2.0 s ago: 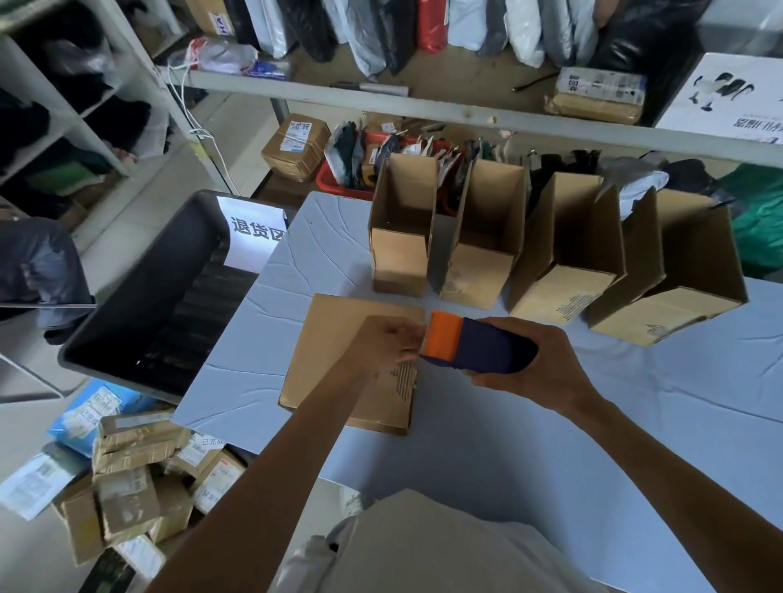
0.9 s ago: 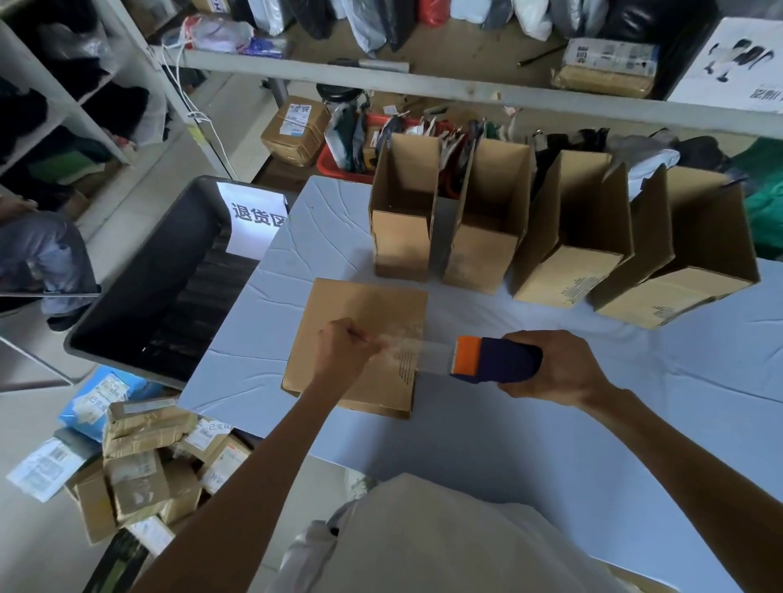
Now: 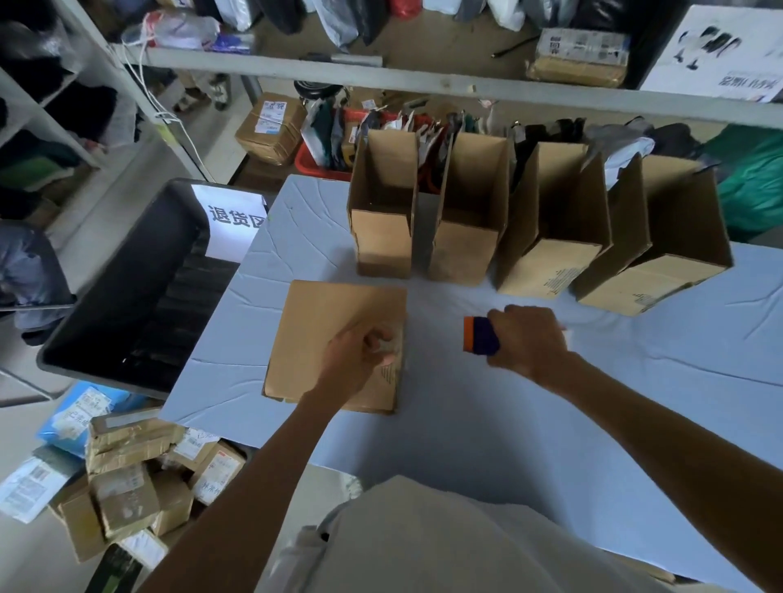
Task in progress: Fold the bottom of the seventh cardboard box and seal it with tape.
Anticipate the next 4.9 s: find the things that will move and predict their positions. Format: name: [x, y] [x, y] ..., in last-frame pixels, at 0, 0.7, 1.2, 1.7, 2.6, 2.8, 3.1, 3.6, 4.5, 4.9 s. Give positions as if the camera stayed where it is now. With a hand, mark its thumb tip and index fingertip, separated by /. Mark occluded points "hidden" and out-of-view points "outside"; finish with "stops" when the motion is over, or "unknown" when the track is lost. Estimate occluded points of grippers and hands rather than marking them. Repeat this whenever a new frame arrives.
brown cardboard box: [336, 346] [339, 343] [368, 314] [377, 343] [380, 343] [381, 344] [363, 341] [370, 331] [375, 332] [375, 323]
orange and blue tape dispenser: [492, 335] [486, 337] [488, 352] stops
left hand: [388, 355]/[390, 339] [404, 312]/[400, 274] [363, 248]/[340, 229] [364, 322]/[307, 304] [339, 299]/[309, 305] [343, 298]/[310, 296] [342, 273]/[344, 278] [365, 292]/[361, 295] [370, 301]/[366, 284] [346, 326]/[315, 285]
right hand: [484, 351]/[489, 322] [479, 355]/[463, 326] [425, 309]/[432, 285] [379, 327]/[401, 272] [386, 304]/[405, 269] [386, 328]/[403, 272] [355, 310]/[363, 301] [376, 292]/[382, 299] [374, 307]/[387, 286] [400, 331]/[435, 254]

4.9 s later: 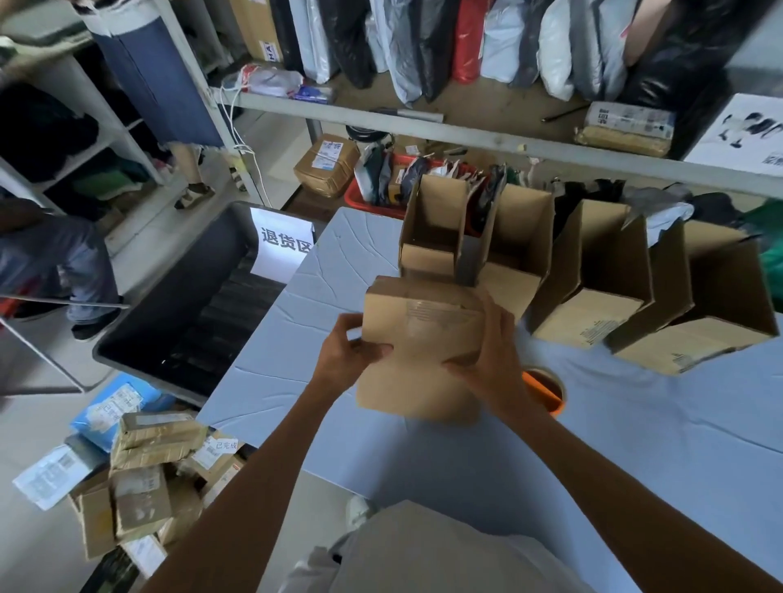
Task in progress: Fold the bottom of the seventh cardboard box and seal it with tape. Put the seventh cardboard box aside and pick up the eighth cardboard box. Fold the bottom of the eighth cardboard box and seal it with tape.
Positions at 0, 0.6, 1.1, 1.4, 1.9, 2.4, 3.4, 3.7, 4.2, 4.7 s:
brown cardboard box: [422, 350] [413, 364] [405, 355] [391, 372] [390, 401] [390, 390] [374, 388] stops
orange and blue tape dispenser: [532, 391] [532, 391] [532, 391] [532, 391] [532, 391] [532, 391] [518, 360] [505, 355] [486, 361] [503, 382]
left hand: [391, 350]/[366, 309] [352, 343]/[353, 326] [353, 305]/[335, 309] [389, 331]/[372, 287] [432, 348]/[443, 344] [439, 354]/[445, 352] [466, 345]/[478, 338] [473, 326]/[472, 327] [441, 330]/[435, 342] [399, 345]/[402, 357]
right hand: [441, 361]/[482, 292] [451, 311]/[457, 313] [448, 350]/[471, 324] [459, 356]/[458, 344] [462, 362]/[461, 371] [439, 390]/[453, 401] [517, 382]/[522, 352] [506, 387]/[509, 328] [475, 396]/[490, 346] [496, 410]/[499, 366]

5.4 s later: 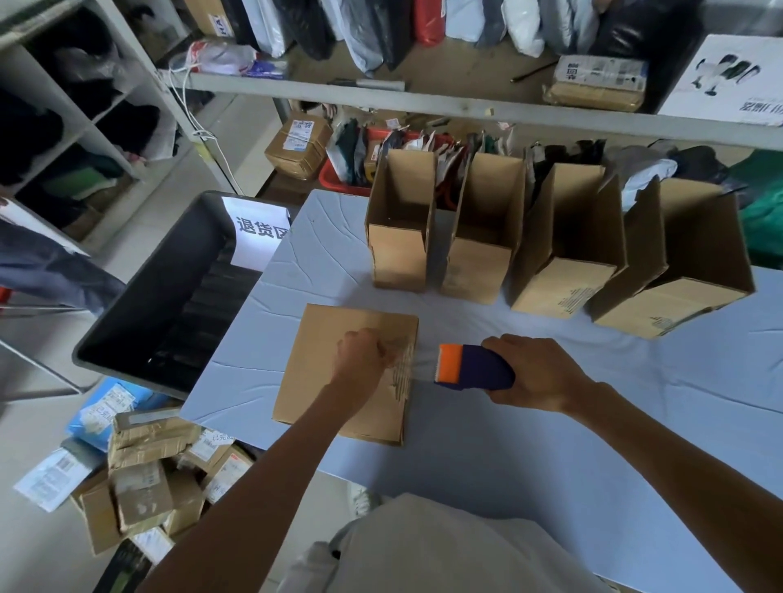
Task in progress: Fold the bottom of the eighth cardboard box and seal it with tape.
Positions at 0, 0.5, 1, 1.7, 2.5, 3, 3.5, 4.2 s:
orange and blue tape dispenser: [476, 367] [458, 367] [479, 363] [476, 345] [457, 370] [480, 379] [474, 377] [457, 379]
left hand: [391, 351]/[384, 357] [407, 364]/[398, 339] [400, 364]/[401, 337] [423, 317]/[440, 333] [353, 361]/[374, 365] [366, 366]/[371, 373] [381, 366]/[372, 365] [406, 382]/[403, 363]
right hand: [483, 393]/[479, 353] [470, 387]/[464, 357] [485, 375]/[479, 351] [475, 374]/[479, 319] [465, 397]/[453, 347] [489, 406]/[482, 368] [487, 400]/[479, 368] [473, 399]/[465, 375]

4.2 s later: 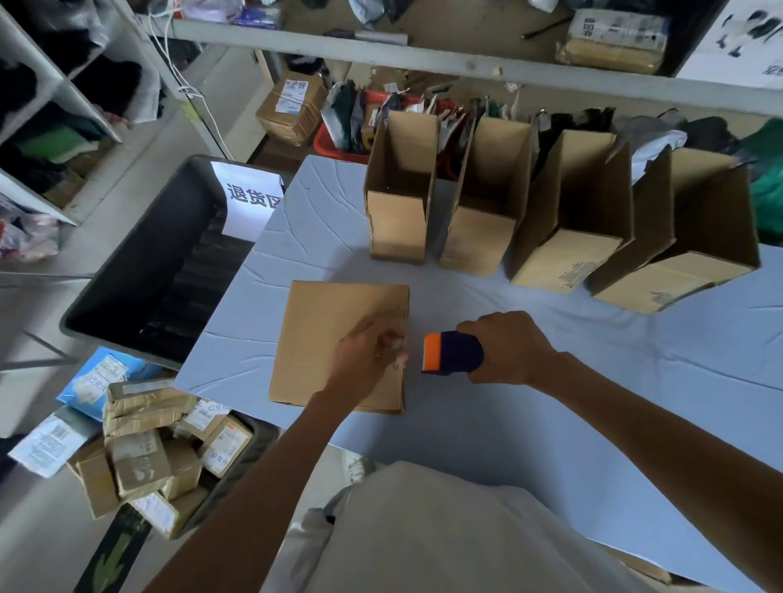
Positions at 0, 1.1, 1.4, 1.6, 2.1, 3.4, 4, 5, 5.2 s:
brown cardboard box: [341, 346] [342, 340] [354, 328] [381, 311] [374, 341] [371, 331] stops
orange and blue tape dispenser: [456, 352] [478, 339] [479, 337] [489, 343] stops
left hand: [405, 354]/[402, 335] [414, 310]/[399, 264] [408, 270]/[384, 253] [364, 247]/[326, 223] [352, 304]/[302, 291] [363, 301]/[358, 299] [368, 313]/[351, 292] [345, 301]/[355, 300] [340, 298]/[349, 297]
right hand: [472, 372]/[465, 347] [469, 346]/[470, 332] [440, 338]/[450, 326] [432, 274]/[437, 270] [367, 309]/[407, 257] [362, 301]/[369, 294] [372, 304]/[373, 281] [369, 289]/[376, 294] [378, 287]/[379, 285]

